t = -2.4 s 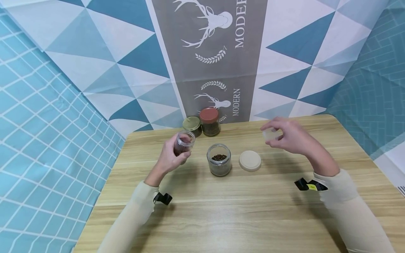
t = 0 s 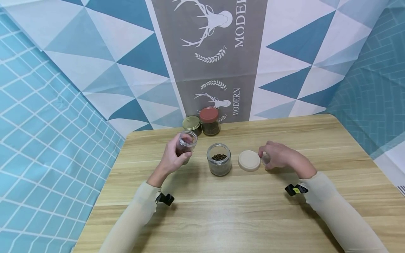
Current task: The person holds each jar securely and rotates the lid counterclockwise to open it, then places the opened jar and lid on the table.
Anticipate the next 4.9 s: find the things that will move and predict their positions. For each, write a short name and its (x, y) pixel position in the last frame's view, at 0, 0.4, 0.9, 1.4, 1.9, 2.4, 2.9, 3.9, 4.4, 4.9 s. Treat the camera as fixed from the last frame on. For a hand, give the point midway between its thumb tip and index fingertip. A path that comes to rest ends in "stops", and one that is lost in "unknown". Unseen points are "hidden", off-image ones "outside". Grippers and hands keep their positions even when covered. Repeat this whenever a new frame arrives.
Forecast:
small clear spice jar: (186, 143) (185, 143) (186, 143) (183, 142) (183, 141) (185, 143) (186, 146) (193, 155) (196, 159) (197, 160)
left hand: (188, 147) (187, 146) (188, 144) (183, 140) (185, 138) (187, 141) (188, 143) (196, 155) (198, 158) (199, 160)
right hand: (261, 166) (260, 161) (259, 155) (259, 155) (258, 156) (258, 153) (257, 153) stops

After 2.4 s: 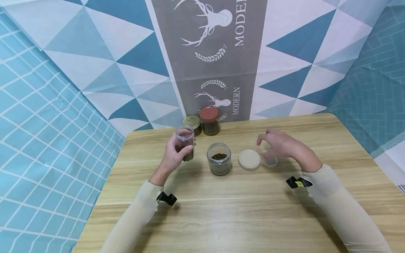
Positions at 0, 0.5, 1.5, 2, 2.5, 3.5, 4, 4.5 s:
small clear spice jar: (185, 143) (187, 145) (193, 155) (196, 158) (197, 160) stops
left hand: (187, 140) (188, 142) (196, 155) (198, 157) (199, 160) (197, 153) (192, 148) (186, 145)
right hand: (258, 152) (257, 152) (256, 153) (255, 153) (255, 153) (252, 151) (248, 150) (240, 134)

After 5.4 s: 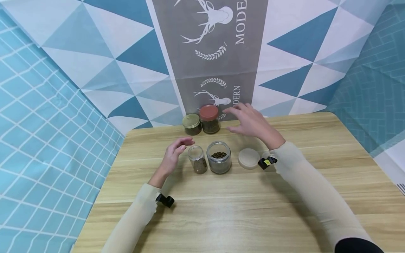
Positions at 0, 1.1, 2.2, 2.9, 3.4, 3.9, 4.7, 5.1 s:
right hand: (222, 120) (206, 111) (202, 117) (198, 119) (198, 119) (199, 122) (201, 124) (202, 124)

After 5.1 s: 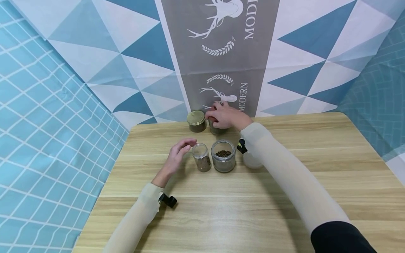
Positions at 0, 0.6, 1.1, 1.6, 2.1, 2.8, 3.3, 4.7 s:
spice jar with red lid: (216, 121) (218, 121) (218, 122) (219, 120) (218, 114) (217, 112) (217, 111) (228, 115)
right hand: (207, 121) (207, 121) (208, 122) (210, 118) (209, 112) (209, 108) (209, 111) (224, 115)

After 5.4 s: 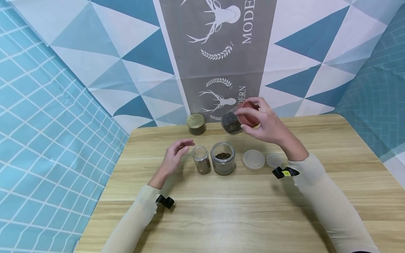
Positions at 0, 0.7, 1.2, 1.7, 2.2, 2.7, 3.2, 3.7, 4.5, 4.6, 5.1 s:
spice jar with red lid: (240, 118) (241, 119) (238, 122) (233, 126) (229, 129) (228, 131) (226, 133) (226, 133) (223, 136) (223, 136) (227, 138)
left hand: (186, 144) (189, 137) (199, 135) (209, 134) (217, 133) (222, 133) (222, 135) (222, 136) (219, 139) (220, 139) (223, 139)
right hand: (238, 120) (240, 120) (236, 124) (231, 128) (227, 132) (223, 136) (220, 138) (220, 140) (229, 128) (228, 128) (221, 134)

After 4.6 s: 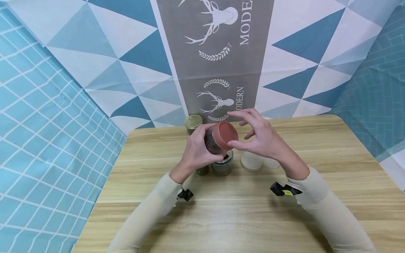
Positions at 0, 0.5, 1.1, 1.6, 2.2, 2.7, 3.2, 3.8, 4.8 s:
right hand: (226, 129) (219, 134) (219, 137) (218, 142) (220, 144) (226, 133) (225, 127) (218, 135) (219, 140)

